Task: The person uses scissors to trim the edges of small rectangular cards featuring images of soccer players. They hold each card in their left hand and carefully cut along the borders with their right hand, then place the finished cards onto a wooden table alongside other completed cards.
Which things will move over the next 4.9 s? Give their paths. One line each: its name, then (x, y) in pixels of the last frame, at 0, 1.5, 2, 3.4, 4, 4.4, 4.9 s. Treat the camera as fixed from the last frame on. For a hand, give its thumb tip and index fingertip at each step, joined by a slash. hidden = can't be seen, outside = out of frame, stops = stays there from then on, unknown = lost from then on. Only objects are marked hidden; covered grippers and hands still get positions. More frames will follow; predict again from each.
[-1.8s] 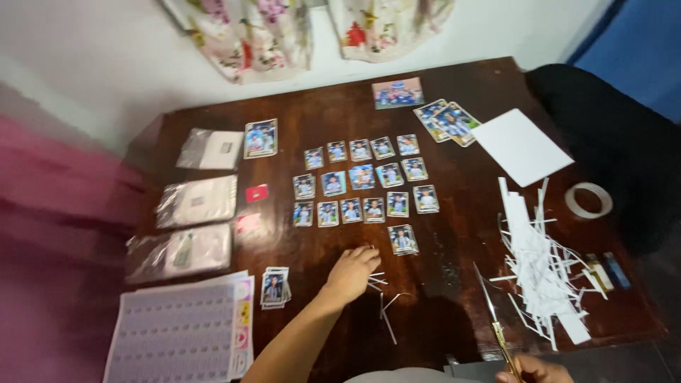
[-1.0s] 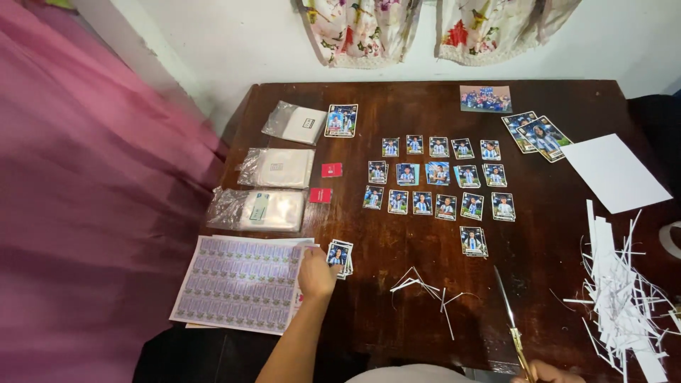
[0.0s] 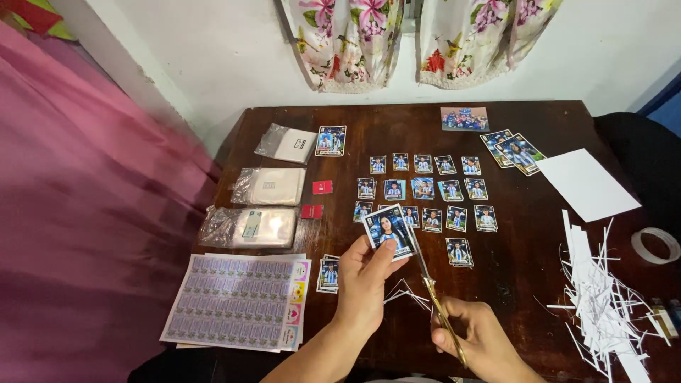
gold-handled scissors: (430, 285) (427, 285) (428, 286) (430, 301) stops
soccer card with dark-haired player: (388, 234) (390, 238) (393, 241) (368, 254) (376, 264) stops
left hand: (390, 242)/(396, 238) (391, 247)/(397, 240) (394, 249)/(401, 245) (362, 260)/(367, 250) (372, 275)/(373, 271) stops
right hand: (430, 334)/(439, 334) (427, 336)/(443, 343) (427, 336)/(444, 344) (446, 360)/(460, 354) (440, 352)/(451, 354) (438, 354)/(452, 355) (436, 354)/(456, 358)

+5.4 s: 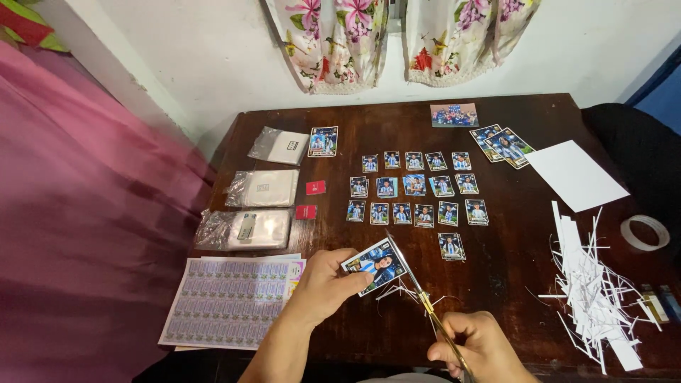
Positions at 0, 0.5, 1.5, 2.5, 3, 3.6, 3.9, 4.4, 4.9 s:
gold-handled scissors: (425, 299) (418, 247) (413, 286) (414, 288) (414, 289) (413, 287) (414, 287) (424, 273) (407, 246)
soccer card with dark-haired player: (373, 266) (396, 305) (371, 243) (372, 244) (371, 245) (372, 245) (374, 245) (378, 251) (385, 269)
left hand: (369, 277)/(370, 278) (385, 312)/(377, 304) (376, 252)/(381, 243) (378, 254)/(382, 246) (377, 254)/(381, 246) (377, 254)/(381, 244) (380, 257)/(384, 246) (384, 263)/(388, 251) (380, 272)/(379, 268)
right hand: (430, 351)/(453, 354) (416, 293)/(420, 293) (424, 338)/(430, 339) (425, 341)/(433, 342) (418, 339)/(432, 343) (417, 337)/(435, 343) (416, 335)/(432, 342) (423, 322)/(438, 331) (405, 291)/(419, 302)

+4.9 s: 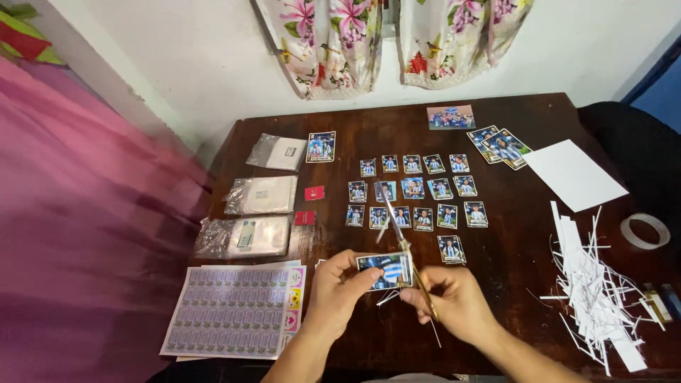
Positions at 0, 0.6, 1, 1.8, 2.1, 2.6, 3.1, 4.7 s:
gold-handled scissors: (405, 248) (415, 290) (414, 288) (413, 289) (413, 288) (414, 289) (419, 273) hidden
soccer card with dark-haired player: (384, 271) (368, 255) (367, 255) (367, 254) (366, 254) (365, 256) (302, 260) (385, 200)
left hand: (380, 275)/(378, 271) (361, 257)/(356, 259) (361, 256)/(356, 256) (360, 257)/(354, 256) (359, 255)/(355, 256) (359, 256)/(359, 255) (292, 275)/(295, 270) (389, 233)/(384, 222)
right hand: (405, 294)/(419, 304) (429, 342)/(434, 349) (430, 340)/(432, 345) (420, 338)/(435, 344) (418, 339)/(434, 344) (419, 338)/(437, 345) (417, 296)/(424, 284) unknown

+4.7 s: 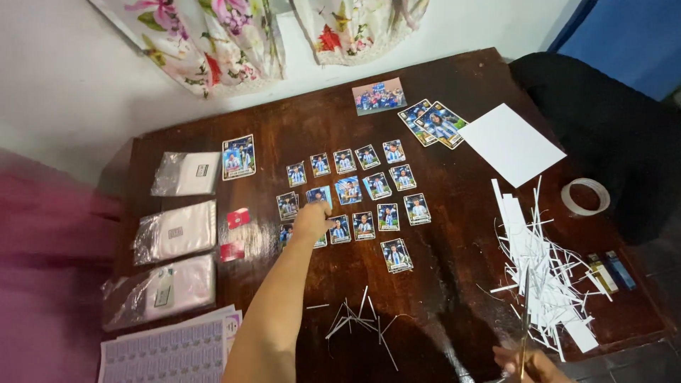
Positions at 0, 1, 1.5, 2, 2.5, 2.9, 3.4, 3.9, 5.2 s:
gold-handled scissors: hidden (466, 305) (471, 312) (459, 314) (361, 330) (361, 335) (367, 339) (370, 337) (375, 338)
soccer card with brown-haired player: (264, 305) (264, 305) (267, 306) (261, 296) (273, 344) (263, 368) (269, 376) (269, 381) outside
left hand: (334, 226)/(327, 216) (280, 305)/(256, 291) (278, 305)/(256, 285) (271, 285)/(269, 287) (299, 304)/(306, 292) (298, 314)/(304, 301) (304, 319)/(310, 307) (305, 321)/(312, 310) (311, 327)/(318, 315)

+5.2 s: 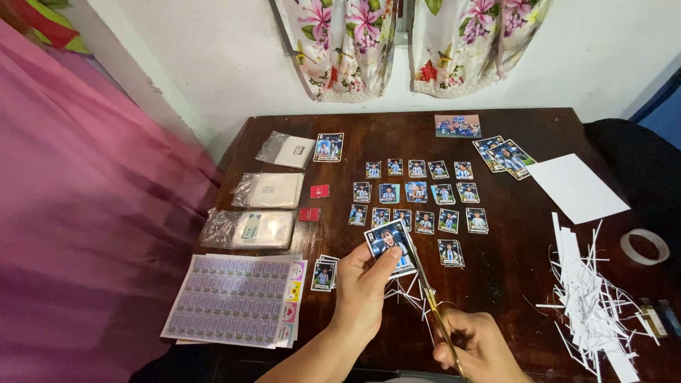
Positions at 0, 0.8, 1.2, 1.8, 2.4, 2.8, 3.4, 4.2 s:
gold-handled scissors: (430, 295) (431, 293) (431, 292) (441, 284) (432, 256) (428, 292) stops
left hand: (395, 252)/(401, 246) (401, 254)/(406, 247) (400, 254)/(404, 247) (405, 261)/(412, 253) (396, 265)/(396, 261) (383, 247)/(385, 239) stops
right hand: (431, 351)/(447, 351) (436, 354)/(448, 348) (430, 347)/(447, 349) (436, 332)/(447, 338) (428, 306)/(436, 314) (437, 348)/(442, 347) (436, 345)/(443, 348) (425, 343)/(442, 350)

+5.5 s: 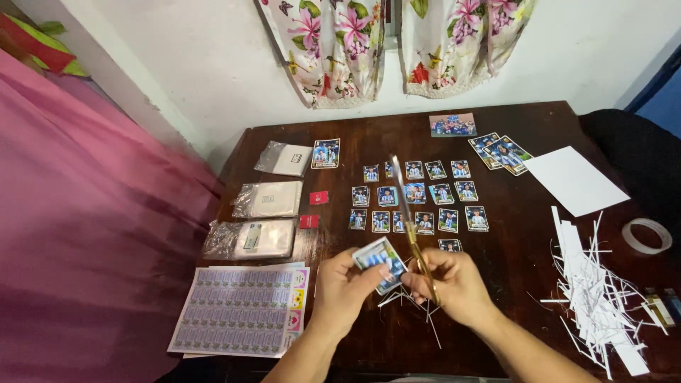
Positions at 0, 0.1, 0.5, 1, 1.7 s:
gold-handled scissors: (412, 236) (408, 237) (422, 282) (423, 286) (423, 288)
soccer card with brown-haired player: (381, 265) (375, 254) (373, 240) (379, 246) (379, 247)
left hand: (383, 267)/(383, 261) (377, 256)/(379, 248) (375, 242)/(376, 232) (382, 245)/(385, 236) (382, 246)/(386, 237)
right hand: (407, 279)/(413, 282) (406, 285)/(413, 290) (438, 337)/(442, 332) (433, 337)/(447, 336) (434, 337)/(449, 339)

